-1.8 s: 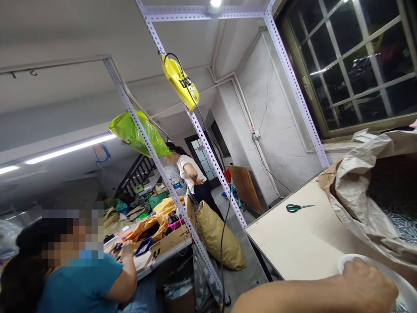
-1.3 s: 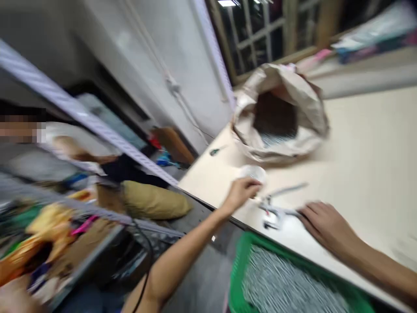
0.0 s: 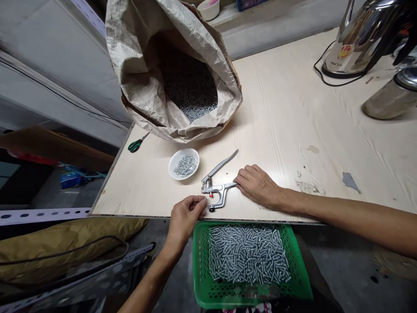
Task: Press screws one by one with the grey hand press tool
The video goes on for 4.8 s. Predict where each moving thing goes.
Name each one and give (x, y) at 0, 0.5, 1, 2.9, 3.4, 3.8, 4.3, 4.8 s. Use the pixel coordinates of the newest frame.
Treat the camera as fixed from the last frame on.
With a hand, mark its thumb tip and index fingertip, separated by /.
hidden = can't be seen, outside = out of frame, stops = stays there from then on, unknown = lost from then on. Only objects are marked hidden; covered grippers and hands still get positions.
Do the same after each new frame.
grey hand press tool: (220, 187) (218, 188) (219, 193) (232, 193) (220, 206) (219, 198) (217, 187) (223, 172)
left hand: (208, 199)/(206, 201) (213, 200)/(208, 204) (217, 205)/(209, 211) (237, 198)/(232, 193) (223, 198)/(211, 194) (214, 208)/(204, 216) (208, 197)/(208, 203) (208, 214)/(209, 214)

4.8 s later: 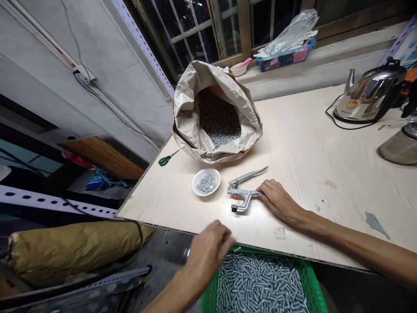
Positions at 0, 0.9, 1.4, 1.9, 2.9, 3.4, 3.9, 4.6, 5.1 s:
grey hand press tool: (244, 192) (243, 197) (243, 197) (242, 200) (242, 197) (244, 197) (244, 199) (243, 203) (244, 206)
small silver screw: hidden hidden hidden (215, 181) (232, 205) (235, 208) (235, 210) (235, 217) (237, 222)
left hand: (227, 231)/(227, 231) (206, 179)/(210, 183) (210, 178)/(207, 180) (218, 178)/(216, 180) (234, 202)/(231, 203) (239, 203)/(233, 210) (242, 211)/(231, 216) (244, 217)/(235, 221) (246, 220)/(236, 226)
right hand: (259, 193)/(257, 195) (257, 196)/(256, 198) (255, 193)/(253, 192) (213, 174)/(215, 178) (258, 199)/(259, 201) (257, 197)/(260, 201) (258, 201)/(261, 203) (261, 203)/(264, 208) (266, 215)/(252, 185)

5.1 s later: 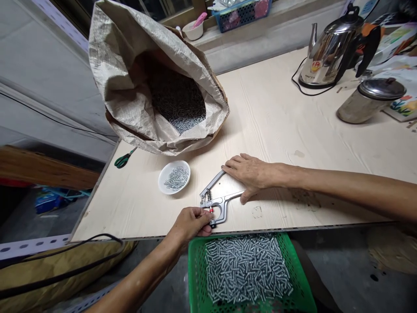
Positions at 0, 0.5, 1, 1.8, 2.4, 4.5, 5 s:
grey hand press tool: (218, 198) (220, 200) (227, 196) (211, 205) (213, 200) (186, 234) (214, 202)
left hand: (222, 212)/(213, 221) (216, 205)/(212, 199) (227, 197)/(228, 197) (207, 217)/(203, 226) (173, 200)/(178, 199) (180, 221)/(190, 215) (207, 209)/(208, 212)
right hand: (242, 201)/(225, 173) (237, 199)/(233, 185) (232, 194)/(233, 193) (228, 199)/(231, 202) (230, 196)/(235, 202) (207, 212)/(202, 205) (235, 198)/(235, 197)

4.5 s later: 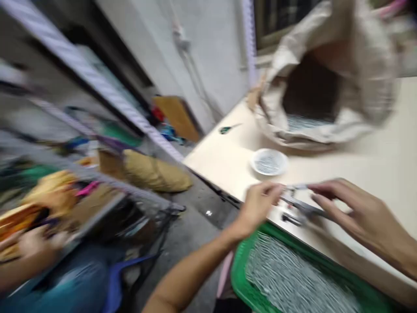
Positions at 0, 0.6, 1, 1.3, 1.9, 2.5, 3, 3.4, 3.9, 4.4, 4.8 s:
grey hand press tool: (300, 204) (306, 200) (308, 201) (308, 203) (309, 206) (314, 206) (312, 207) (326, 210) (317, 201) (302, 199) (317, 192)
small silver screw: hidden (295, 204) (296, 207) (296, 209) (297, 215) (297, 215) (295, 215) (293, 212) (291, 210) (289, 207) hidden
left hand: (287, 192)/(289, 194) (299, 201)/(292, 204) (302, 206)/(290, 211) unknown
right hand: (326, 203)/(314, 194) (336, 213)/(332, 213) (338, 212)/(335, 217) (340, 213)/(337, 220) (345, 220)/(337, 224) (338, 231)/(338, 190) (338, 226)/(342, 204) (338, 222)/(339, 206) (331, 212)/(331, 194) (319, 207)/(318, 209) (333, 199)/(333, 205)

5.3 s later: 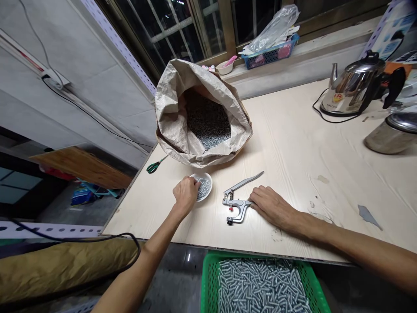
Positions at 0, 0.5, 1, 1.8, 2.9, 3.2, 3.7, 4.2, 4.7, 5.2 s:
grey hand press tool: (238, 202) (236, 204) (237, 206) (240, 217) (240, 218) (247, 217) (248, 208) (238, 214) (245, 205) (241, 204)
small silver screw: hidden (223, 212) (230, 218) (233, 234) (233, 235) (232, 233) (230, 230) (228, 228) hidden hidden
left hand: (200, 180)/(197, 188) (223, 211)/(221, 214) (233, 217)/(229, 222) (243, 233)/(228, 241) (239, 234)/(229, 243) (249, 225)/(246, 205) (251, 210)/(249, 207) (229, 220)/(219, 230) (222, 245)/(222, 250) (200, 179)/(201, 177)
right hand: (251, 202)/(253, 206) (253, 202)/(253, 207) (252, 203)/(254, 208) (255, 224)/(247, 192) (260, 224)/(256, 200) (259, 223)/(257, 204) (256, 206)/(258, 207) (255, 220)/(254, 212) (260, 201)/(259, 206) (257, 201)/(257, 205)

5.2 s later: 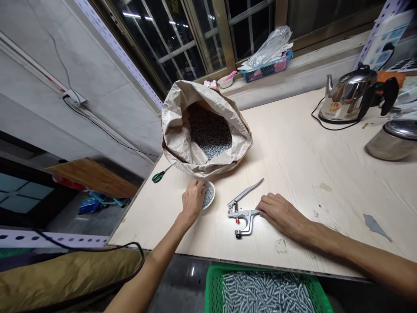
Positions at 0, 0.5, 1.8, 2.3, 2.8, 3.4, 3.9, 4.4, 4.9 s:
grey hand press tool: (244, 213) (244, 212) (245, 211) (244, 212) (244, 213) (244, 218) (244, 221) (244, 221) (251, 221)
small silver screw: hidden hidden hidden (236, 223) (236, 225) (238, 233) (238, 237) hidden hidden
left hand: (203, 187)/(204, 186) (207, 190)/(207, 193) (229, 221)/(230, 222) (239, 222)/(234, 226) (239, 223)/(234, 228) (246, 234)/(233, 238) (246, 236)/(234, 241) (246, 229)/(238, 221) (254, 223)/(251, 219)
right hand: (260, 210)/(260, 214) (260, 209)/(260, 214) (263, 206)/(263, 213) (263, 206)/(264, 214) (262, 208)/(263, 216) (260, 211)/(262, 218) (266, 229)/(252, 196) (262, 224)/(259, 207) (259, 216)/(260, 217)

